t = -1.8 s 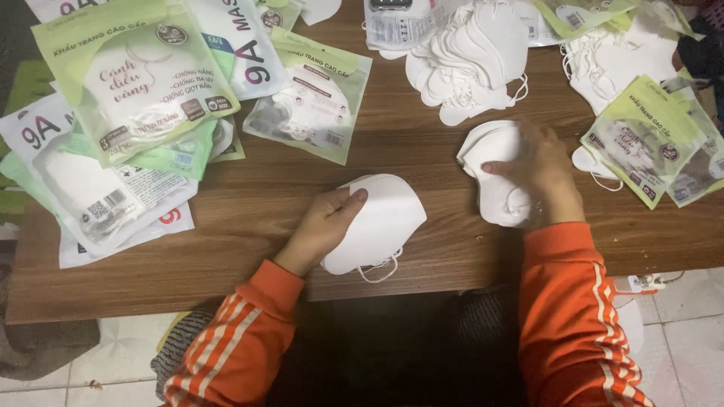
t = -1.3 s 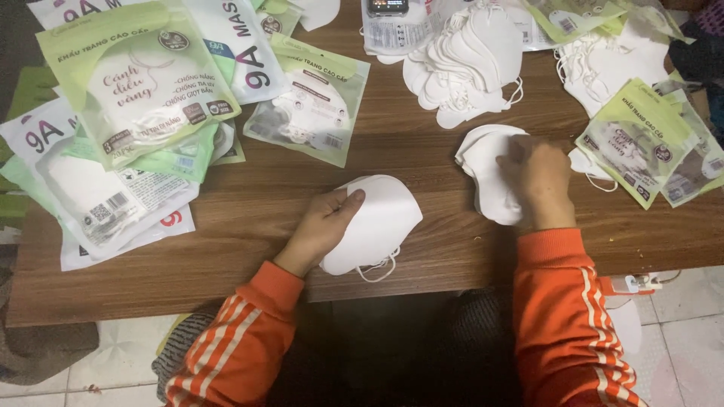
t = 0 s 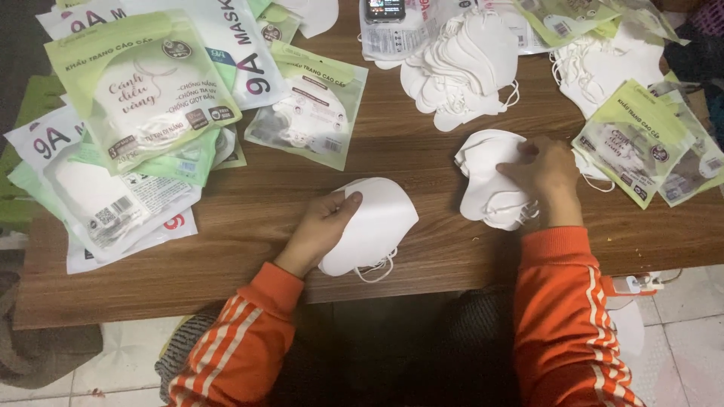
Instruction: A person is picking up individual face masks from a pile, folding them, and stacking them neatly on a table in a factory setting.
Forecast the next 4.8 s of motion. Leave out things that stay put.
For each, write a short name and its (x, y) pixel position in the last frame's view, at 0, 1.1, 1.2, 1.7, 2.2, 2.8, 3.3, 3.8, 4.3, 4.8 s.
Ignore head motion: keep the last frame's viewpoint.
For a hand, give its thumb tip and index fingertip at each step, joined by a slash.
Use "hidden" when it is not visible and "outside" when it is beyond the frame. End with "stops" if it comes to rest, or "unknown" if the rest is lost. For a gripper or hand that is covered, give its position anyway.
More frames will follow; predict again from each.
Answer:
stack of white face masks: (371, 224) (354, 225) (352, 226) (366, 221) (367, 218) (368, 219) (361, 216) (362, 223) (365, 221) (352, 213)
white folded face mask: (492, 177) (403, 199) (393, 202) (373, 213) (370, 215) (372, 216) (364, 212) hidden hidden hidden
white folded face mask: hidden (501, 177) (501, 177) (501, 177) (501, 177) (497, 178) (430, 189) (377, 210) (367, 213) (403, 206)
left hand: (363, 194)/(365, 201) (350, 183)/(354, 186) (350, 181)/(354, 185) (354, 182)/(354, 186) (355, 180)/(354, 184) (356, 183)/(356, 186) (351, 181)/(347, 185) (351, 180)/(354, 182) (353, 184)/(355, 187) (341, 179)/(341, 181)
right hand: (505, 168)/(524, 150) (415, 166)/(423, 162) (411, 169)/(419, 168) (387, 187)/(395, 186) (493, 158)/(534, 126) (525, 144)/(530, 136) (453, 150)/(457, 146) (405, 173)/(408, 172) (396, 182)/(403, 169) (435, 161)/(440, 160)

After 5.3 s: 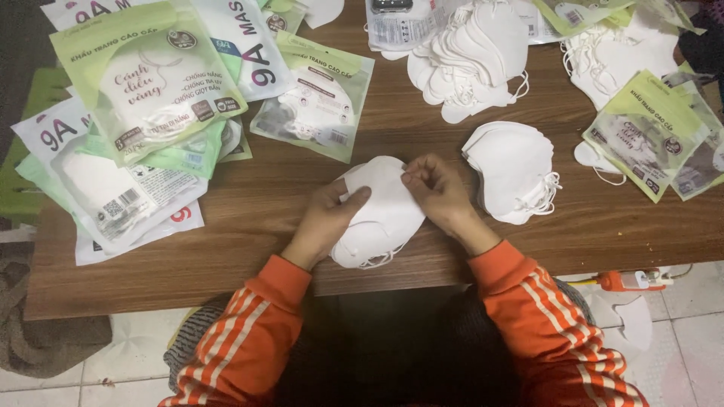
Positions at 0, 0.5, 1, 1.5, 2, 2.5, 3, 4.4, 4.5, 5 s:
white folded face mask: (511, 168) (511, 168) (511, 168) (514, 176) (508, 185) (418, 216) (419, 191) (410, 226) (411, 225) (402, 225)
left hand: (375, 187)/(366, 181) (369, 182)/(357, 174) (366, 192)/(373, 186) (370, 188)/(374, 179) (357, 181)/(361, 173) (371, 180)/(370, 179) (352, 177)/(356, 181) (373, 187)/(367, 174) (372, 185)/(356, 154) (367, 189)/(374, 180)
right hand: (403, 174)/(402, 172) (500, 156)/(533, 128) (499, 165)/(532, 135) (498, 160)/(523, 135) (494, 166)/(515, 146) (412, 175)/(420, 170) (439, 149)/(435, 148) (418, 177)/(414, 155) (458, 148)/(461, 131) (507, 158)/(540, 119)

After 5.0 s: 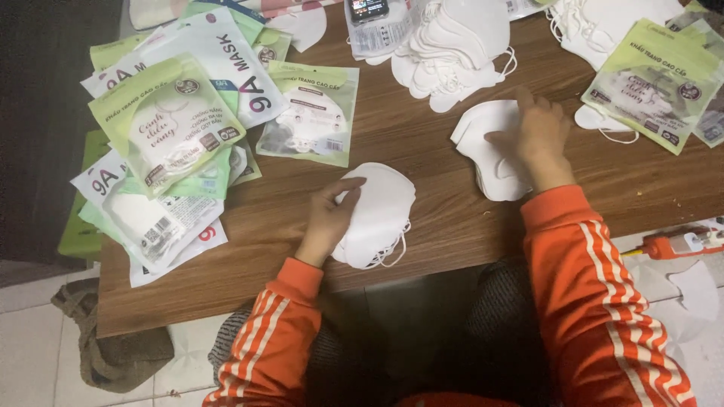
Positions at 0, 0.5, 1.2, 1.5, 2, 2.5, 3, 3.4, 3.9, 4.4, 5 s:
stack of white face masks: (374, 216) (375, 217) (374, 214) (375, 213) (373, 211) (379, 217) (374, 213) (361, 202) (362, 205) (366, 190) (371, 196)
white folded face mask: (492, 148) (492, 148) (501, 151) (504, 152) (506, 138) (401, 201) (384, 205) (368, 196) hidden hidden hidden
left hand: (357, 188)/(363, 178) (357, 188)/(363, 179) (356, 186)/(362, 176) (356, 185)/(360, 175) (354, 184)/(356, 174) (364, 179)/(367, 179) (354, 176)/(361, 181) (334, 171)/(338, 175) (332, 174)/(331, 162) (314, 165)/(344, 167) (325, 175)/(357, 184)
right hand: (494, 136)/(521, 91) (519, 123)/(515, 117) (515, 117)/(513, 111) (494, 145)/(508, 116) (493, 119)/(496, 107) (400, 164)/(397, 153) (388, 178)/(385, 160) (406, 186)/(380, 156) (383, 214)/(379, 194) (376, 211)/(375, 180) (383, 198)/(380, 183)

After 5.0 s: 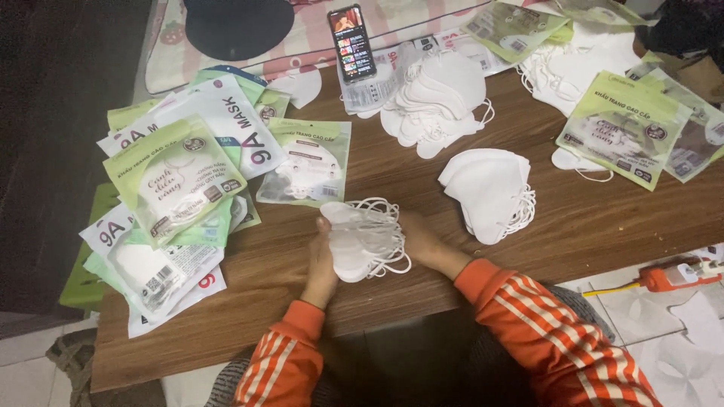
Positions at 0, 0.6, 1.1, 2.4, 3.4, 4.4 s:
stack of white face masks: (363, 240) (364, 237) (365, 239) (355, 234) (366, 250) (354, 273)
left hand: (318, 222)/(350, 228) (327, 225)/(355, 230) (327, 222)/(353, 225) (360, 213)/(328, 211) (358, 256)/(358, 212) (319, 220)/(342, 239)
right hand: (375, 241)/(372, 226) (378, 246)/(377, 229) (377, 243)/(381, 230) (370, 243)/(379, 210) (371, 246)/(366, 212) (373, 248)/(357, 221)

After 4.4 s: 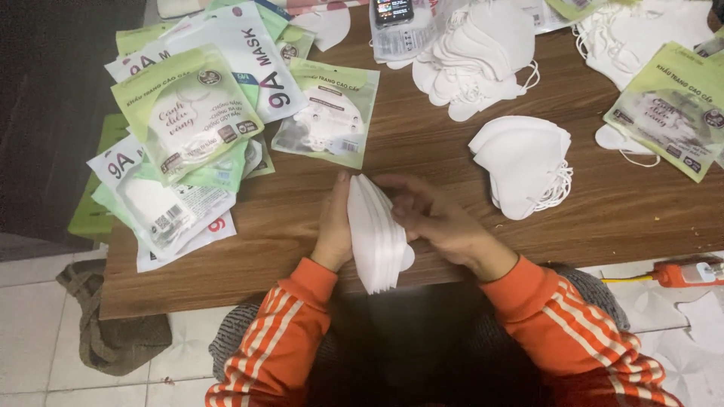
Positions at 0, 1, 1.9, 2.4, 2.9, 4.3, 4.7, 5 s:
left hand: (344, 173)/(366, 196) (347, 176)/(370, 193) (345, 171)/(366, 186) (345, 167)/(368, 190) (344, 170)/(367, 193) (346, 169)/(369, 186) (342, 167)/(366, 183) (343, 165)/(369, 180)
right hand: (400, 209)/(384, 179) (400, 203)/(390, 222) (392, 211)/(382, 212) (395, 216)/(384, 212) (393, 212)/(378, 206) (396, 211)/(385, 199) (388, 245)/(379, 198) (389, 229)/(377, 176)

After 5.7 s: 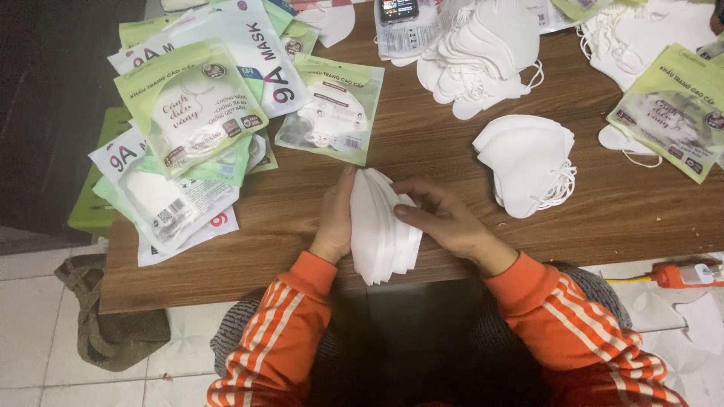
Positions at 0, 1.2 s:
right hand: (399, 206)/(386, 189) (395, 220)/(383, 197)

